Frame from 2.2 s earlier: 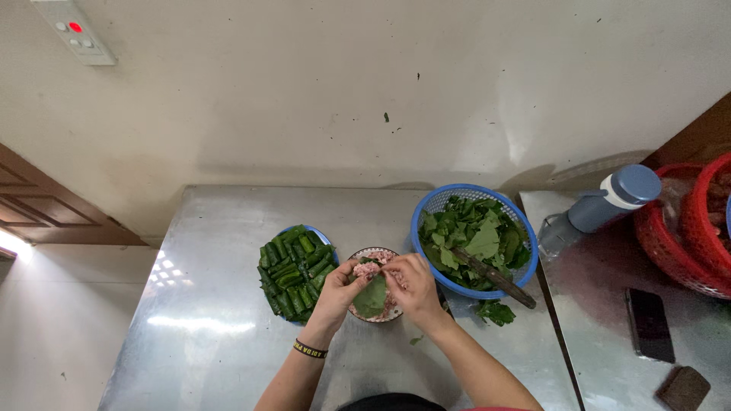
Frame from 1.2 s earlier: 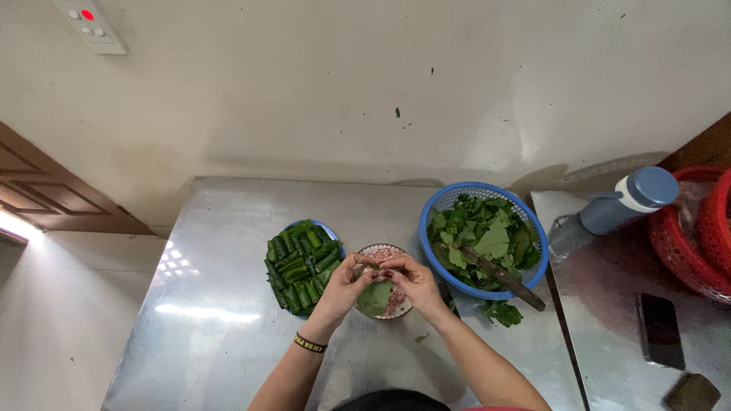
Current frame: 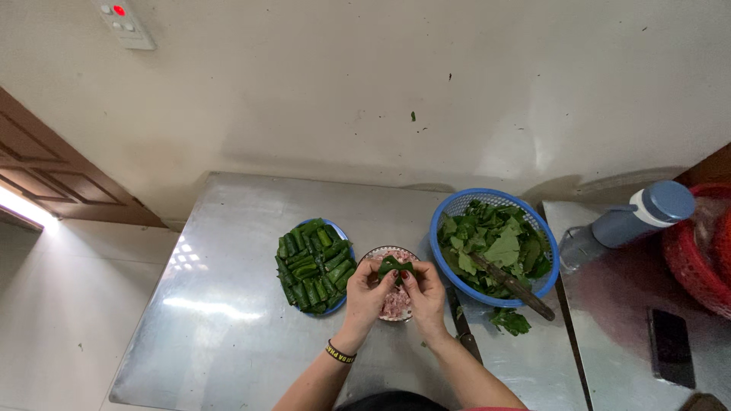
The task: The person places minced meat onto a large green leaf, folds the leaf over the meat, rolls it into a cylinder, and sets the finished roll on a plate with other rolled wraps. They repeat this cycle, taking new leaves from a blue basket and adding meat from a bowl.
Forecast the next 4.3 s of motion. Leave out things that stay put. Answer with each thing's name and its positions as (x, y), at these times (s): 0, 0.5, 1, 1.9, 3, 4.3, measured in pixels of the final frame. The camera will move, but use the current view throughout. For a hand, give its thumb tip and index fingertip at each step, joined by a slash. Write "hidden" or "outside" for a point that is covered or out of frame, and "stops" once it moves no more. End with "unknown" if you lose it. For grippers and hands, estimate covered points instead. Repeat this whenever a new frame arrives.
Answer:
green leaf wrap with minced meat: (393, 267) (398, 267) (407, 264) (389, 269) (314, 229) hidden
large green leaf: (504, 247) (504, 247) (504, 247) (504, 247) (504, 247) (502, 231)
left hand: (393, 273)/(388, 272) (405, 271)/(397, 269) (401, 269)/(398, 263) (380, 267)/(387, 271) (324, 237)/(332, 232) (389, 241)/(389, 225)
right hand: (409, 275)/(408, 271) (416, 270)/(412, 271) (414, 272)/(415, 262) (392, 299)/(388, 284) (388, 301)/(384, 288) (506, 223)/(503, 213)

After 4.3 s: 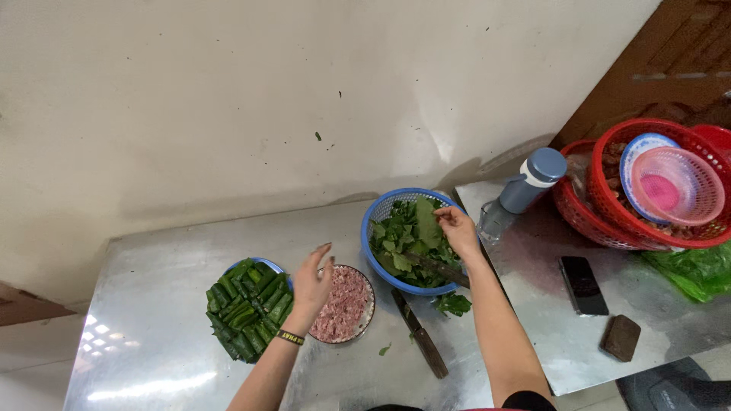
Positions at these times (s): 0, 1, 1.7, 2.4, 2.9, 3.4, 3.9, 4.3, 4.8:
large green leaf: (428, 223) (332, 318) (303, 303) (307, 303) (310, 301) (332, 307) (333, 295) (309, 296) (318, 301)
portion of pink minced meat: hidden hidden hidden hidden hidden (331, 281) (326, 273) (308, 276) (314, 281)
left hand: (332, 260)/(328, 244) (325, 290)/(336, 292) (297, 292)/(301, 287) (297, 288)/(301, 285) (303, 286)/(305, 281) (326, 286)/(326, 275) (323, 276)/(326, 264) (300, 281)/(303, 269) (311, 285)/(309, 271)
right hand: (433, 213)/(429, 205) (351, 294)/(337, 287) (347, 284)/(344, 263) (341, 284)/(344, 270) (334, 283)/(330, 270) (332, 286)/(331, 278) (333, 276)/(329, 268) (335, 293)/(336, 288) (342, 288)/(339, 282)

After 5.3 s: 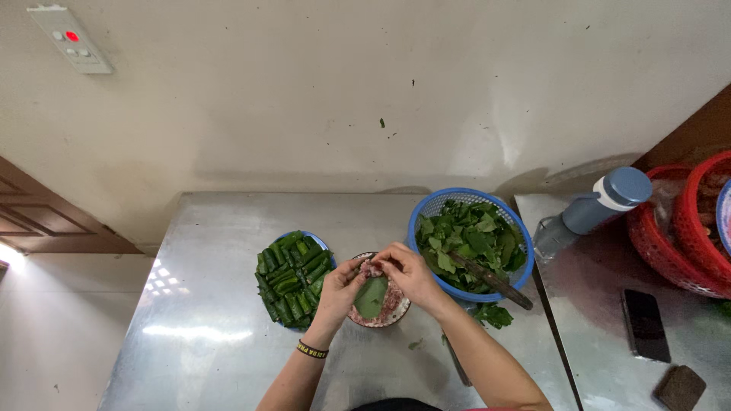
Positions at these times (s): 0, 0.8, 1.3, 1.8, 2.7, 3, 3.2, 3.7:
large green leaf: (370, 296) (369, 295) (368, 285) (368, 295) (353, 287) (360, 293) (365, 296) (366, 298)
portion of pink minced meat: (370, 268) (369, 265) (368, 264) (370, 265) (349, 264) (362, 268) (367, 269) (368, 269)
left hand: (366, 273)/(370, 259) (364, 270)/(371, 262) (364, 269)/(368, 253) (365, 267)/(370, 254) (347, 273)/(348, 250) (355, 276)/(358, 261) (362, 277)/(366, 263) (360, 268)/(369, 259)
right hand: (381, 265)/(376, 260) (378, 271)/(378, 263) (390, 268)/(386, 260) (380, 275)/(375, 260) (371, 295)/(372, 289) (382, 267)/(378, 266) (376, 265)/(373, 260) (369, 280)/(372, 264)

